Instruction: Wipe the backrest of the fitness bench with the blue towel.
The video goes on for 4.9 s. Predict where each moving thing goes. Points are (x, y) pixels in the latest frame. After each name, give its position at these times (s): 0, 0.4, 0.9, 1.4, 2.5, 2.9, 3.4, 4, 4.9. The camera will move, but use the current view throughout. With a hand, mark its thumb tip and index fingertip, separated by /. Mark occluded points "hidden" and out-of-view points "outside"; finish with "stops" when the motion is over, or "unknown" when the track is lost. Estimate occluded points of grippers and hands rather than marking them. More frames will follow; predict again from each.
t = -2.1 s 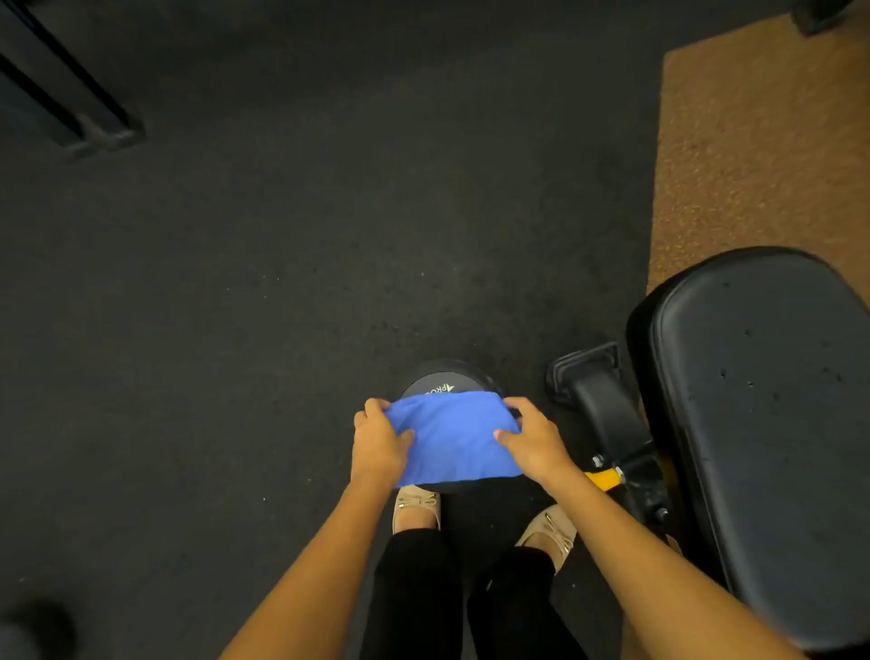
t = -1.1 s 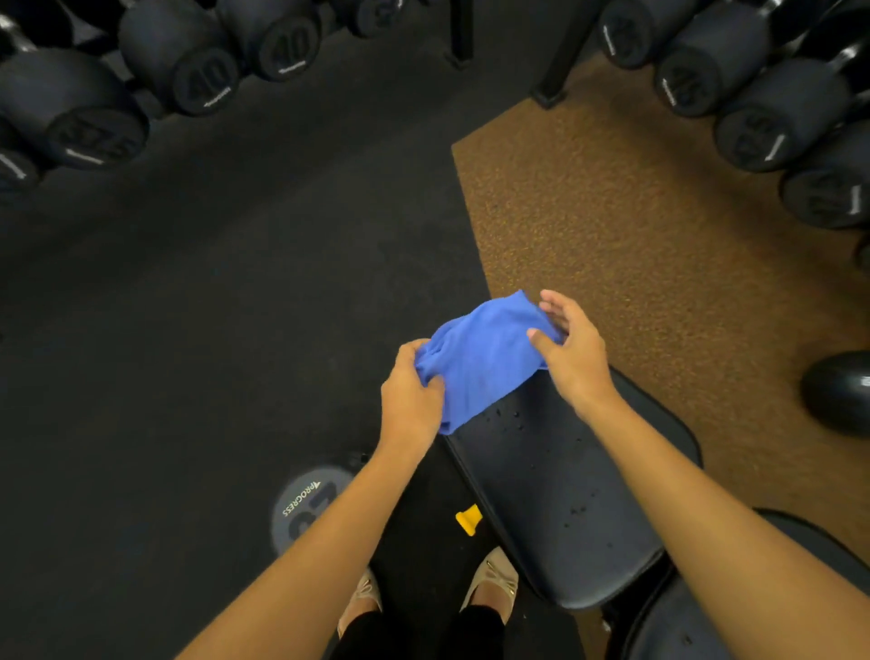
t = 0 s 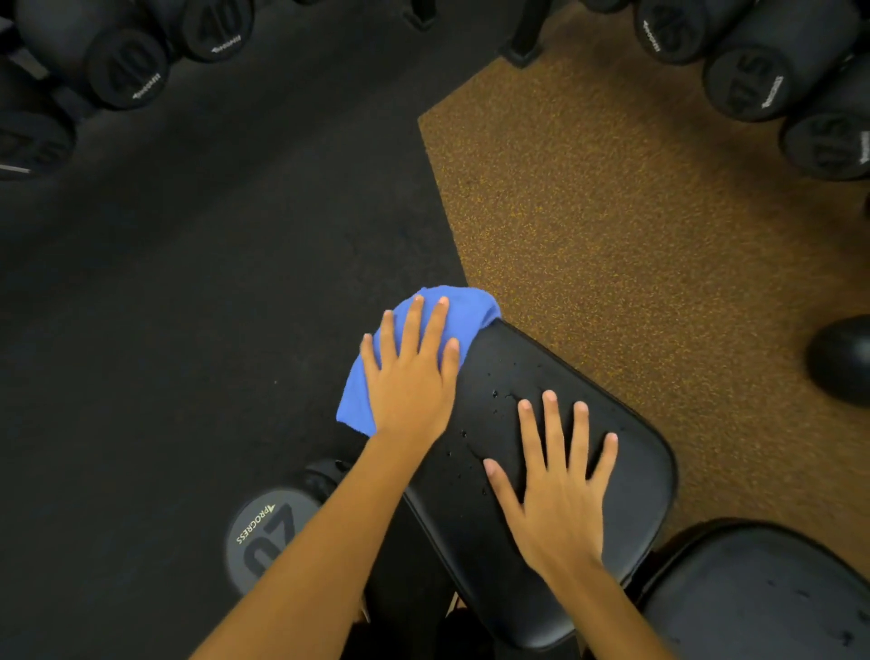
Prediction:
blue towel: (415, 351) (459, 340) (471, 332) (429, 327) (377, 399) (374, 403) (417, 414) (437, 397) (487, 377)
left hand: (448, 342)/(434, 307) (500, 345)/(502, 317) (528, 323)/(504, 331) (474, 298)/(459, 302) (352, 368)/(362, 362) (356, 383)/(350, 367) (447, 425)/(433, 381) (471, 401)/(468, 356) (527, 381)/(526, 344)
right hand: (494, 460)/(530, 407) (494, 461)/(529, 408) (493, 461)/(528, 408) (493, 462)/(528, 408) (494, 461)/(528, 405) (494, 459)/(528, 404) (495, 459)/(529, 404) (494, 460)/(529, 404) (536, 473)/(575, 428)

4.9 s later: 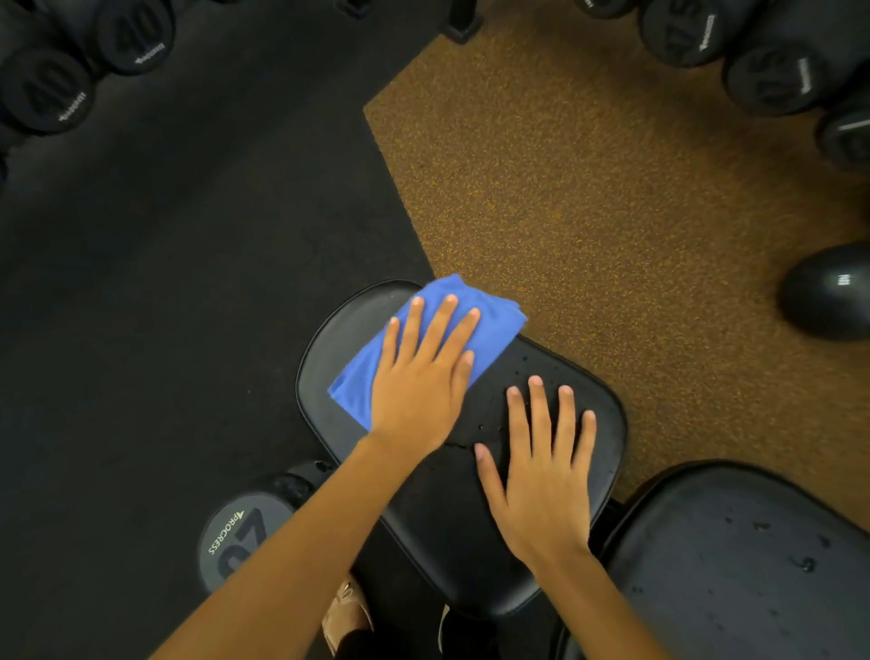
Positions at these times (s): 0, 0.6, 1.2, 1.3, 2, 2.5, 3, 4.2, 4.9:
blue towel: (426, 351) (431, 321) (428, 318) (461, 337) (401, 413) (398, 439) (391, 446) (392, 458) (505, 466)
left hand: (464, 350)/(464, 314) (490, 300)/(466, 310) (499, 302)/(476, 307) (522, 333)/(506, 328) (435, 422)/(428, 375) (428, 461)/(415, 411) (416, 467)/(396, 420) (427, 472)/(390, 434) (533, 446)/(513, 405)
right hand: (485, 442)/(522, 391) (483, 443)/(517, 392) (483, 444)/(518, 392) (483, 443)/(517, 395) (484, 445)/(520, 392) (486, 443)/(521, 391) (486, 442)/(522, 389) (486, 440)/(522, 385) (582, 434)/(581, 383)

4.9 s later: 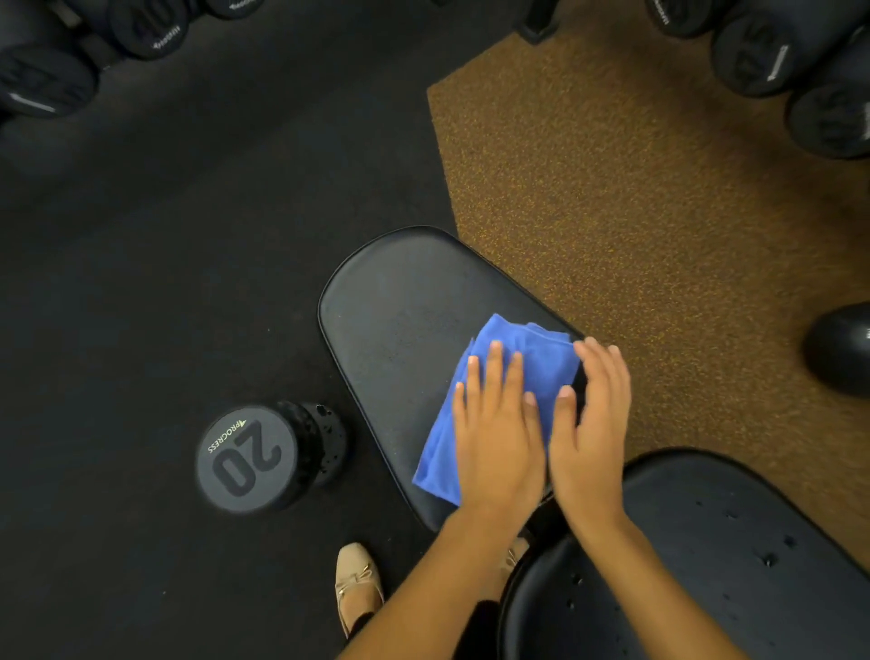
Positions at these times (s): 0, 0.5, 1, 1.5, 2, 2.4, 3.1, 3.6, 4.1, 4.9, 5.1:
blue towel: (496, 406) (516, 378) (514, 373) (558, 397) (559, 392) (554, 424) (545, 377) (525, 441) (528, 465) (462, 470) (501, 469)
left hand: (525, 388)/(514, 356) (434, 344)/(423, 306) stops
right hand: (574, 385)/(582, 343) (478, 359)/(508, 316) (482, 351)/(501, 306) (561, 349)/(587, 346) (580, 335)/(602, 337) (574, 380)/(618, 382) (524, 345)/(553, 312) (494, 421)/(522, 375) (528, 434)/(582, 424) (406, 502)/(444, 440) (465, 463)/(492, 411)

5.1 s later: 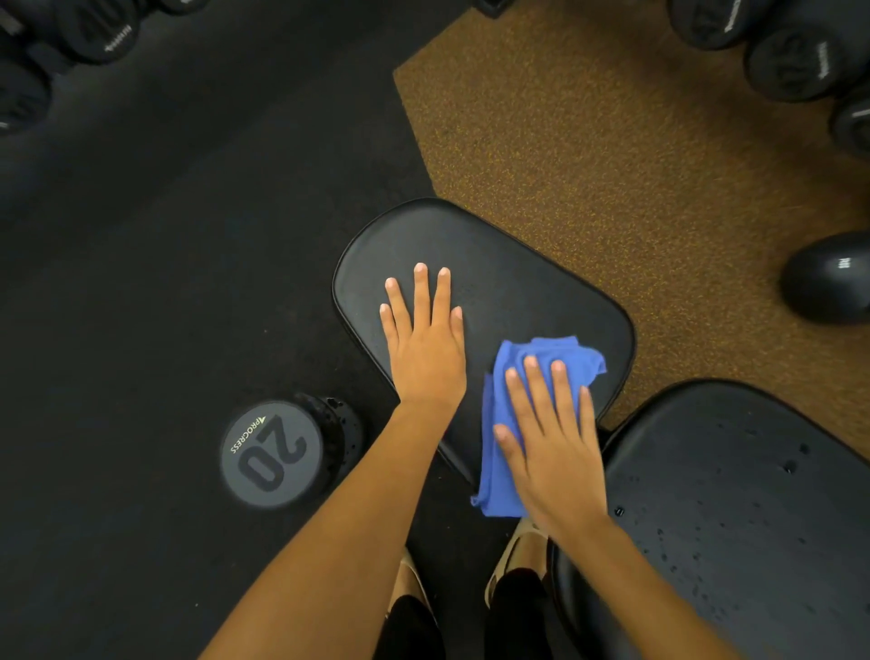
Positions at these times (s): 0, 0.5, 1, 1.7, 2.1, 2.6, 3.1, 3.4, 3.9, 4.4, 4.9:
blue towel: (534, 419) (521, 387) (468, 322) (475, 302) (485, 287) (438, 300) (451, 342) (411, 365) (432, 411) (484, 457) (506, 414)
left hand: (455, 309)/(435, 269) (487, 334)/(468, 289) (498, 326)/(468, 284) (511, 300)/(467, 268) (503, 286)/(490, 251) (463, 299)/(434, 266) (486, 337)/(450, 301) (437, 354)/(386, 338) (409, 388)/(373, 379) (451, 444)/(417, 447) (551, 411)/(509, 372)
right hand: (500, 418)/(517, 368) (534, 351)/(534, 309) (579, 345)/(589, 304) stops

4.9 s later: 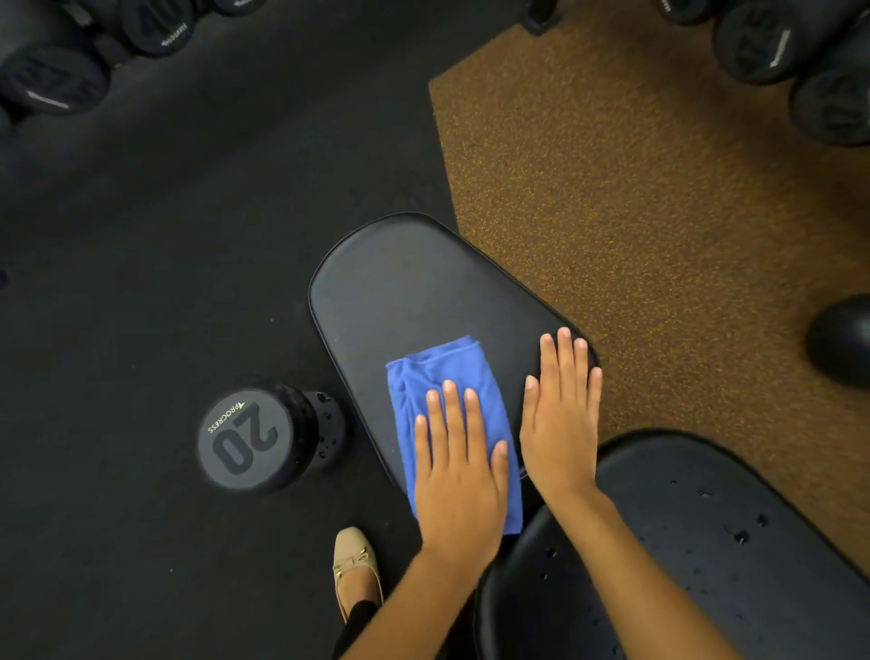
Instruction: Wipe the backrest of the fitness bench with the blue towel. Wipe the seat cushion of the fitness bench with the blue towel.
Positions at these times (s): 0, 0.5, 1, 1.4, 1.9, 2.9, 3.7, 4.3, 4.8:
blue towel: (454, 435) (486, 350) (510, 335) (510, 333) (538, 391) (488, 450) (492, 449) (598, 443) (660, 567)
left hand: (498, 439)/(465, 394) (522, 361)/(518, 317) (542, 348)/(543, 306) (546, 345)/(543, 303) (573, 416)/(575, 366) (508, 498)/(517, 438) (551, 409)/(518, 391) (607, 388)/(599, 384) (598, 569)/(591, 552)
right hand: (540, 377)/(556, 339) (540, 392)/(559, 352) (530, 426)/(550, 384) (532, 426)/(551, 387) (590, 465)/(639, 438) (588, 459)/(633, 433) (582, 445)/(596, 410) (643, 515)/(641, 495) (731, 506)/(763, 493)

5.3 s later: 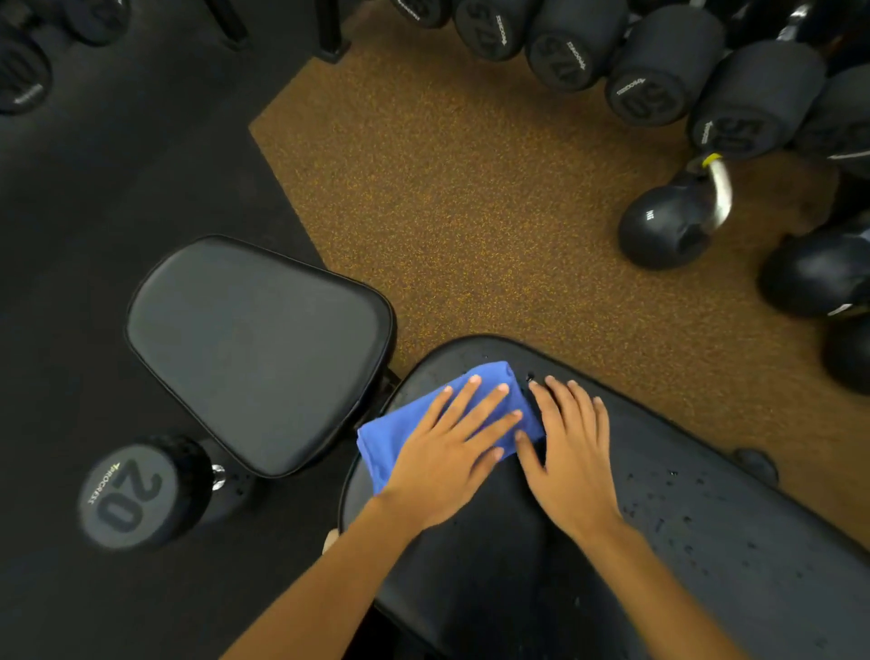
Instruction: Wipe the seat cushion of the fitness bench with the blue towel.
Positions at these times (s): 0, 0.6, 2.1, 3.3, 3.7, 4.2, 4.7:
blue towel: (446, 426) (442, 395) (427, 393) (407, 421) (435, 433) (431, 442) (420, 478)
left hand: (495, 444)/(512, 407) (489, 384)/(482, 349) (449, 334)/(440, 349) (446, 398)/(423, 369) (481, 421)/(468, 384) (476, 436)/(468, 397) (467, 472)/(460, 429)
right hand: (523, 430)/(536, 392) (521, 453)/(556, 403) (520, 456)/(555, 404) (520, 455)/(555, 403) (521, 454)/(555, 402) (523, 454)/(557, 403) (514, 467)/(529, 416)

